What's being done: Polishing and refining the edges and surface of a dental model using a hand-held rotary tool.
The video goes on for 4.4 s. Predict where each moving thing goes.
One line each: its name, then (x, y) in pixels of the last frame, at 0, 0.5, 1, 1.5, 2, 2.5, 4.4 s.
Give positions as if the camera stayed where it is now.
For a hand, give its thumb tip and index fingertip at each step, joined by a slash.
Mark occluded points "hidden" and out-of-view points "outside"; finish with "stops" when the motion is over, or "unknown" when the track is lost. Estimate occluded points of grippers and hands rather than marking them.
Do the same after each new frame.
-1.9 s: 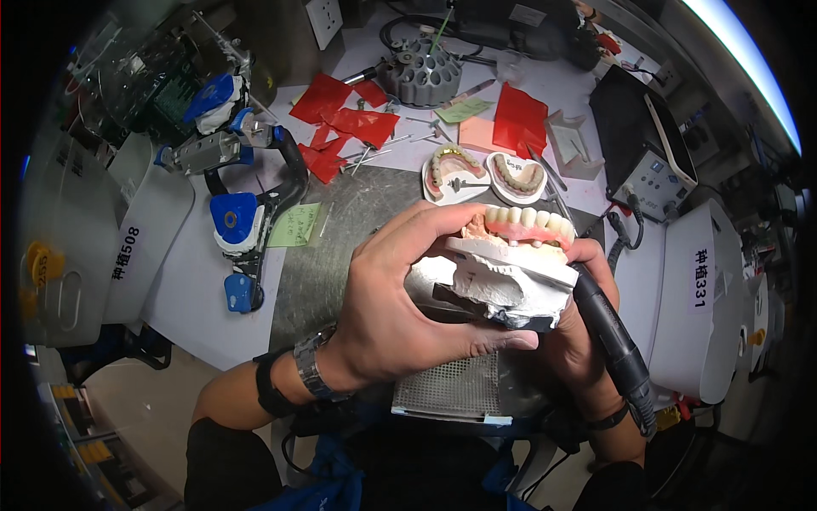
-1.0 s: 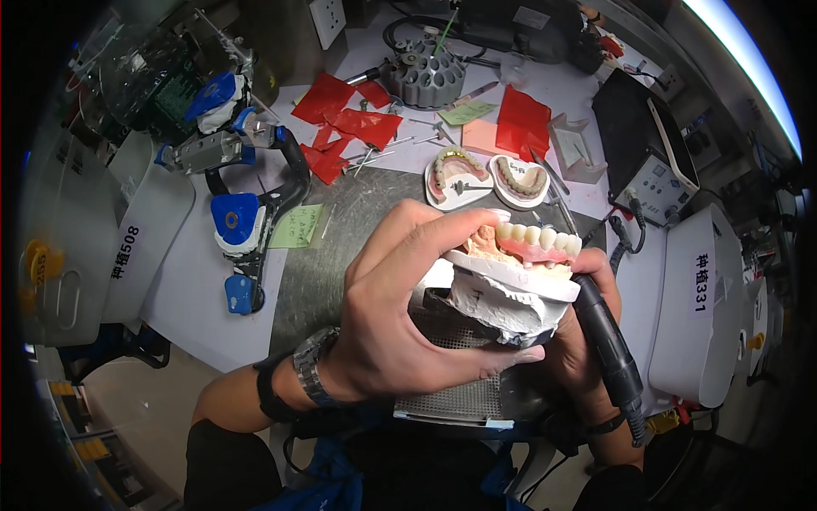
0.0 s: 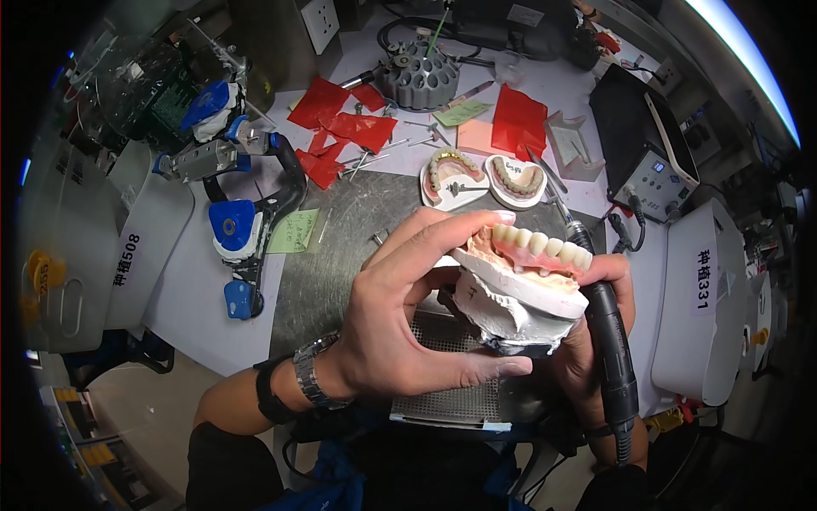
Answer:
white plaster dental model with teeth and pink gums: (521, 289) (523, 287) (522, 287) (521, 284) (525, 283) (531, 276) (474, 250)
black corded rotary handpiece: (609, 340) (608, 340) (603, 339) (605, 341) (609, 343) (612, 345) (594, 359)
left hand: (513, 371)/(498, 214) (515, 368)/(501, 213) (502, 365)/(489, 215) (515, 360)/(496, 212) (514, 366)/(497, 212) (514, 362)/(509, 194) (429, 194)/(496, 200)

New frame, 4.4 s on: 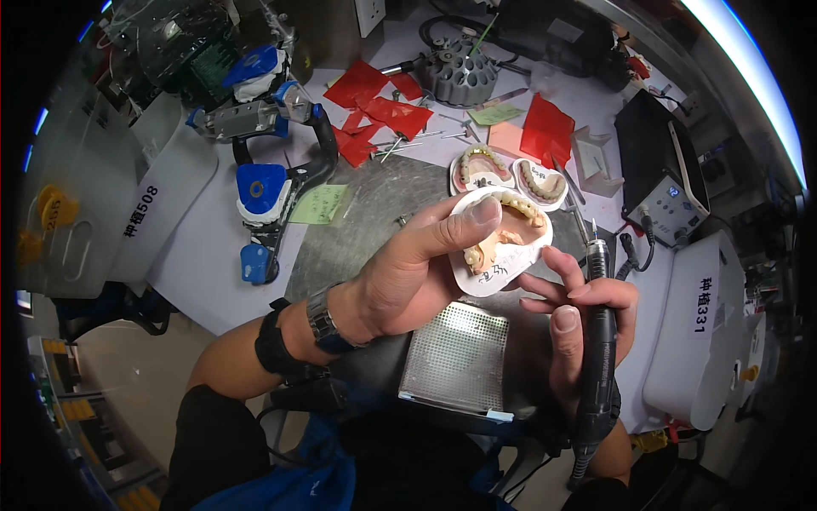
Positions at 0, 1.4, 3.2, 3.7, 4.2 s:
white plaster dental model with teeth and pink gums: (500, 240) (503, 258) (500, 268) stops
black corded rotary handpiece: (599, 358) (604, 342) (604, 307) stops
left hand: (470, 180)/(524, 198) (488, 265)/(536, 203) (496, 273)/(535, 226) stops
right hand: (561, 309)/(582, 281) (585, 335)/(593, 283) (583, 291)/(573, 275) stops

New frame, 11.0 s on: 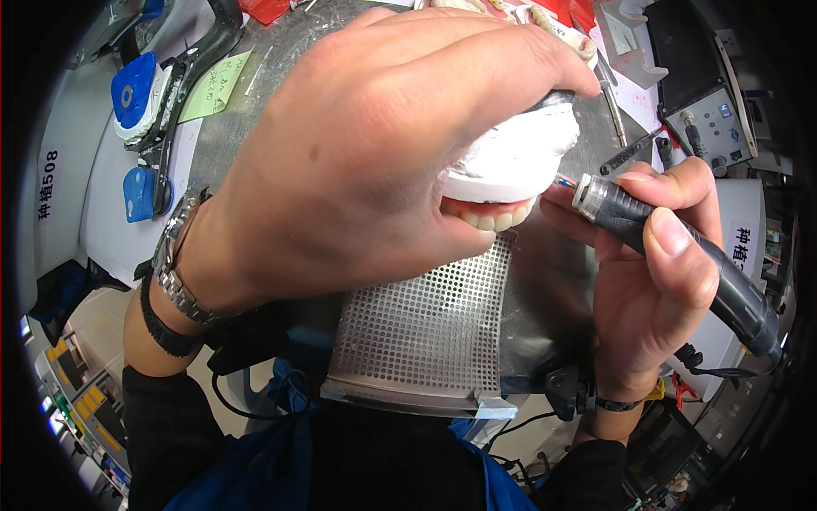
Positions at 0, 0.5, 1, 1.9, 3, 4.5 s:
white plaster dental model with teeth and pink gums: hidden hidden (511, 160) (505, 148) (513, 147) (501, 147)
black corded rotary handpiece: (680, 252) (681, 252) (682, 252) (693, 276) (684, 311) (713, 318)

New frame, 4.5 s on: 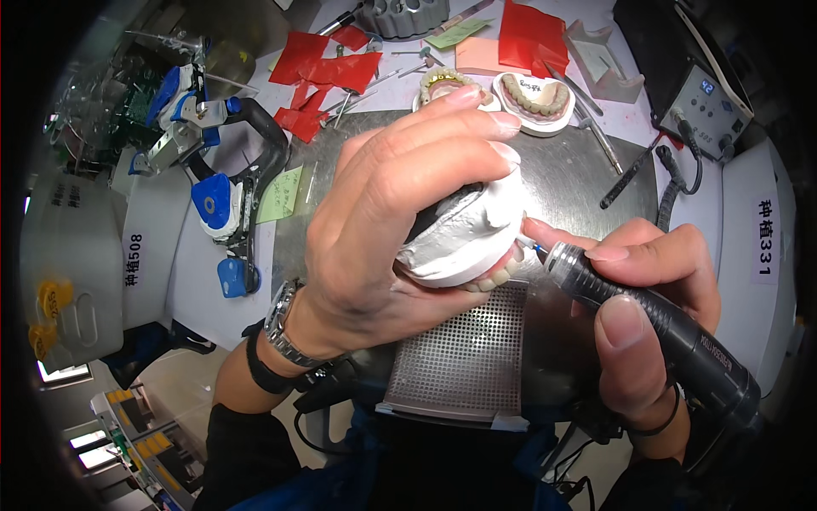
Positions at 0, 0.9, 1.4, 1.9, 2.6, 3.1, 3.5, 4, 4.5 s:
white plaster dental model with teeth and pink gums: (465, 234) (467, 224) (449, 202) (423, 241) (474, 334) hidden hidden hidden hidden
black corded rotary handpiece: (657, 322) (686, 313) (697, 232) (672, 268) (688, 275) stops
left hand: (488, 237)/(491, 152) (484, 229)/(490, 140) (487, 244)/(461, 126) (459, 174)/(475, 118) (470, 187)/(517, 169) (463, 232)/(523, 177) (462, 211)/(510, 170) (500, 220)/(543, 188) (481, 209)/(530, 177)
right hand: (617, 312)/(610, 259) (626, 296)/(609, 249) (650, 170)/(618, 165) (664, 227)/(632, 241) (456, 306)/(504, 146) unknown

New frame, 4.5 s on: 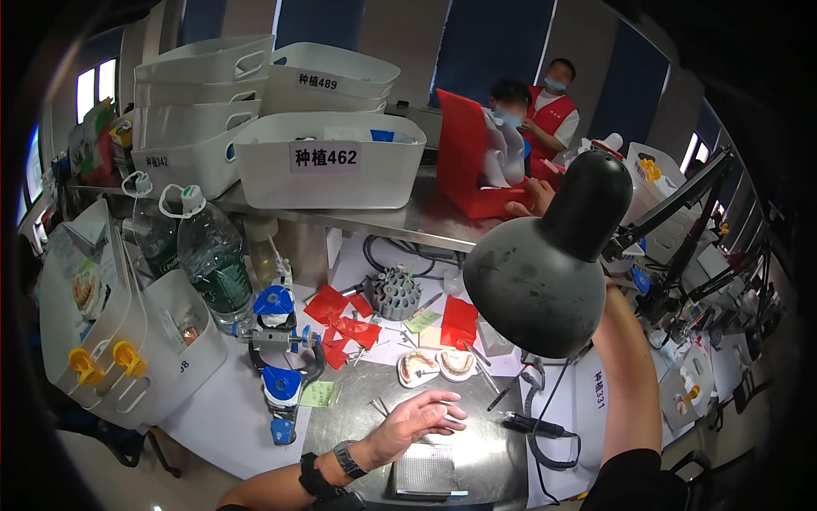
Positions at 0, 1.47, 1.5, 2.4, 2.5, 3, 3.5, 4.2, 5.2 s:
red tray with clipped paperwork and dental casts: (495, 176) (575, 277) (578, 281) (619, 394) (624, 395) (635, 415) (614, 448) (659, 437) (717, 423)
left hand: (439, 410)/(455, 399) (434, 413)/(447, 404) (433, 413)/(446, 403) (437, 414)/(448, 405) (437, 415)/(449, 406) (435, 416)/(449, 408) (445, 427)/(459, 418) (450, 437)/(461, 423) (448, 413)/(453, 402)
right hand: (525, 205)/(518, 187) (555, 350)/(567, 339) (556, 356)/(569, 347) (590, 456)/(598, 459) (594, 456)/(600, 458) (600, 475)/(605, 477) (583, 509)/(586, 507) (621, 492)/(633, 492) (695, 429)/(702, 428)

